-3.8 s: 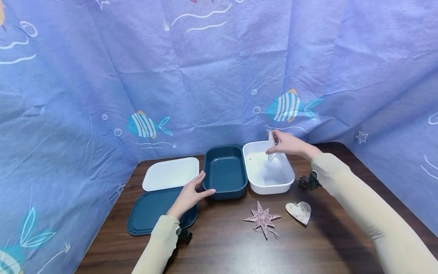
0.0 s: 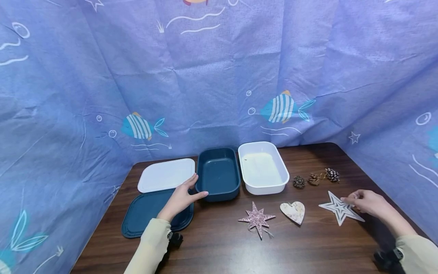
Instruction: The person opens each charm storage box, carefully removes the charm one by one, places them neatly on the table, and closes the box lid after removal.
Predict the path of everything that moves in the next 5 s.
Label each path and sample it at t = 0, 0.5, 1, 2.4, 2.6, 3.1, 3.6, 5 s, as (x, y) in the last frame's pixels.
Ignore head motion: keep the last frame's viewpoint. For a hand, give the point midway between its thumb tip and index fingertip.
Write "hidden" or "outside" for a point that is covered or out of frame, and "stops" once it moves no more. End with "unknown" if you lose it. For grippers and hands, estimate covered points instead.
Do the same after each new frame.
left hand: (202, 184) (202, 184) (201, 184) (126, 187) (127, 193) (126, 202) (128, 206) (118, 210)

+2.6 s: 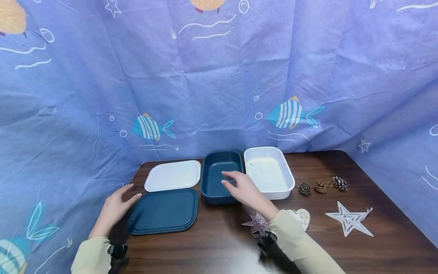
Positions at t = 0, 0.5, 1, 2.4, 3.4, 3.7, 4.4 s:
dark teal box lid: (164, 212) (164, 212) (165, 210) (159, 207) (160, 174) (170, 169) (190, 158)
left hand: (135, 190) (134, 199) (135, 204) (125, 207) (120, 175) (129, 170) (140, 162)
right hand: (221, 178) (203, 195) (196, 209) (189, 212) (193, 177) (203, 171) (229, 156)

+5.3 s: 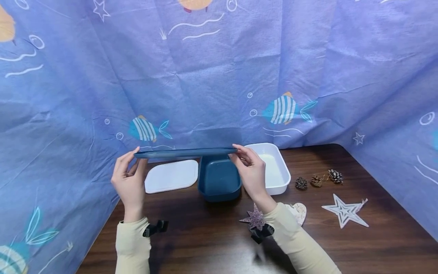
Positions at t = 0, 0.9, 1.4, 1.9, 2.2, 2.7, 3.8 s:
dark teal box lid: (185, 152) (185, 151) (188, 149) (196, 148) (205, 145) (217, 140) (211, 141)
left hand: (140, 152) (141, 153) (146, 153) (156, 153) (168, 155) (183, 160) (187, 142)
right hand: (231, 150) (231, 152) (230, 152) (225, 158) (224, 159) (231, 150) (234, 134)

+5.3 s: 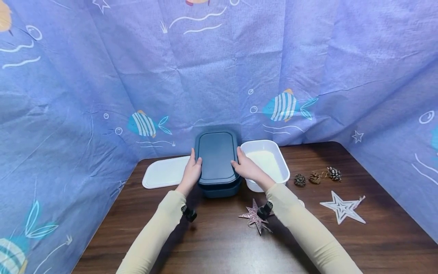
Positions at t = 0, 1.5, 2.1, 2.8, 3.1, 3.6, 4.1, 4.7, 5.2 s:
dark teal box lid: (217, 157) (220, 166) (219, 167) (214, 168) stops
left hand: (195, 152) (200, 164) (200, 164) (197, 164) (209, 164) unknown
right hand: (235, 154) (236, 164) (235, 165) (229, 166) (224, 167) (222, 168) (217, 167) (183, 169) (165, 184)

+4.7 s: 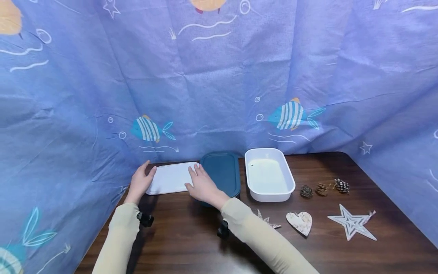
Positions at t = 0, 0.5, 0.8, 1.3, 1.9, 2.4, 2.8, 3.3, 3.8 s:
white box lid: (172, 177) (172, 177) (172, 177) (173, 177) (168, 186) (164, 208) (165, 223) (167, 229) (167, 229)
left hand: (150, 164) (144, 174) (145, 179) (147, 185) (140, 194) (141, 200) (154, 208) (155, 213) (154, 213)
right hand: (186, 176) (167, 190) (162, 199) (177, 197) (177, 208) (183, 228) (190, 237) stops

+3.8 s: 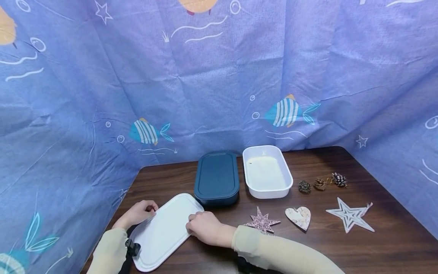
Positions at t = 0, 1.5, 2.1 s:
white box lid: (167, 231) (180, 201) hidden
left hand: (154, 215) (164, 187) unknown
right hand: (190, 235) (206, 201) unknown

